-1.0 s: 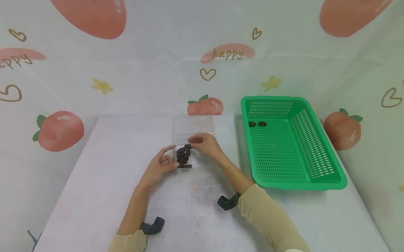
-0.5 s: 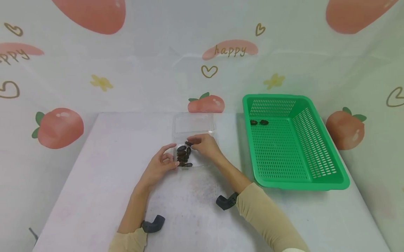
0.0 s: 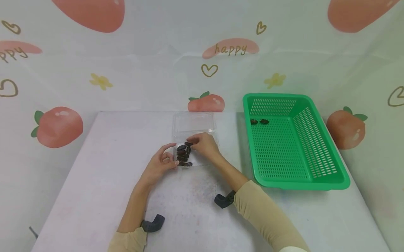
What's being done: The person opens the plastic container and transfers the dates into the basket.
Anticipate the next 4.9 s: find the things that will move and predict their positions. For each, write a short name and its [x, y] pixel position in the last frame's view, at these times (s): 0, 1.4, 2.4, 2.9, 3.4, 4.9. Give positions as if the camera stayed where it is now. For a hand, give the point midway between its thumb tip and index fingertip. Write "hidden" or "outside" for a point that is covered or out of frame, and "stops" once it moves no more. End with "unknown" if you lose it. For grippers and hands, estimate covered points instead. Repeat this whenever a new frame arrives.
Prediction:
dark brown date: [188, 144] [188, 144] [189, 137] [196, 129] [213, 120] [271, 104]
right hand: [187, 144] [187, 142] [186, 137] [195, 129] [213, 119] [273, 102]

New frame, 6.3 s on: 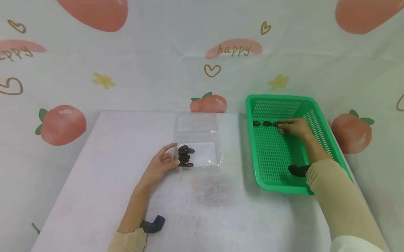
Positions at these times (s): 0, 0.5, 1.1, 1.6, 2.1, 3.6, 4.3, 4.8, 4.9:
right hand: [279, 123] [281, 120] [272, 109] [261, 107] [250, 112] [212, 133] [199, 139] [193, 144] [191, 144]

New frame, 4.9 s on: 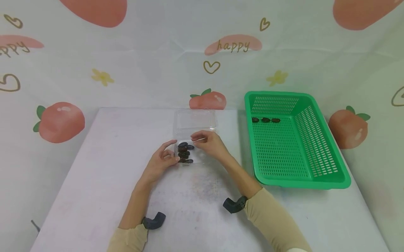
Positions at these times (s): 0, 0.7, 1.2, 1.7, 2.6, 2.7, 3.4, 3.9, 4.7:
dark brown date: [191, 147] [190, 147] [190, 147] [189, 146] [188, 139] [188, 137] [205, 128] [225, 119] [249, 109]
right hand: [191, 141] [188, 144] [188, 148] [188, 147] [185, 139] [186, 137] [202, 128] [223, 118] [248, 108]

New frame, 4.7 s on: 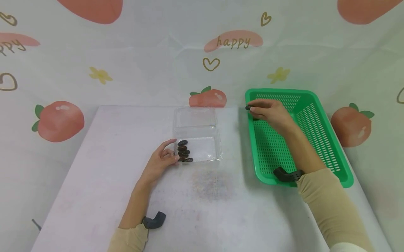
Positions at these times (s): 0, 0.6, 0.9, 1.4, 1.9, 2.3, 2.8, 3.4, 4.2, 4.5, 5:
dark brown date: [249, 107] [257, 109] [258, 114] [257, 120] [257, 123] stops
right hand: [249, 106] [257, 108] [259, 112] [259, 119] [256, 122] [257, 123] [261, 118] [251, 108] [225, 120] [216, 125] [206, 130]

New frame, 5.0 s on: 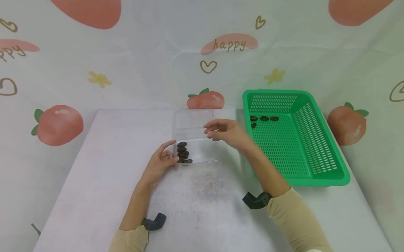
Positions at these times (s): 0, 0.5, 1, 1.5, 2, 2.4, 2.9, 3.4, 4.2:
dark brown date: [189, 161] [189, 161] [189, 161] [189, 161] [188, 160] [187, 160] [188, 157] [190, 150] [217, 126]
right hand: [204, 131] [194, 143] [190, 149] [188, 157] [186, 162] [184, 162] [187, 157] [191, 149] [218, 124]

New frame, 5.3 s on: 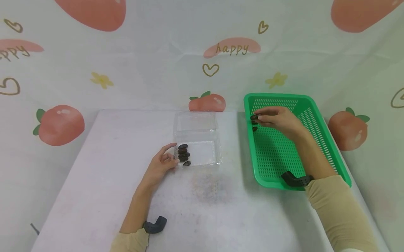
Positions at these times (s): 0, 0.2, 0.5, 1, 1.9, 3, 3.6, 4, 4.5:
dark brown date: [255, 117] [258, 117] [262, 119] [265, 124] [265, 130] stops
right hand: [256, 115] [260, 116] [265, 117] [269, 123] [268, 127] [266, 114] [251, 122] [239, 129] [221, 139]

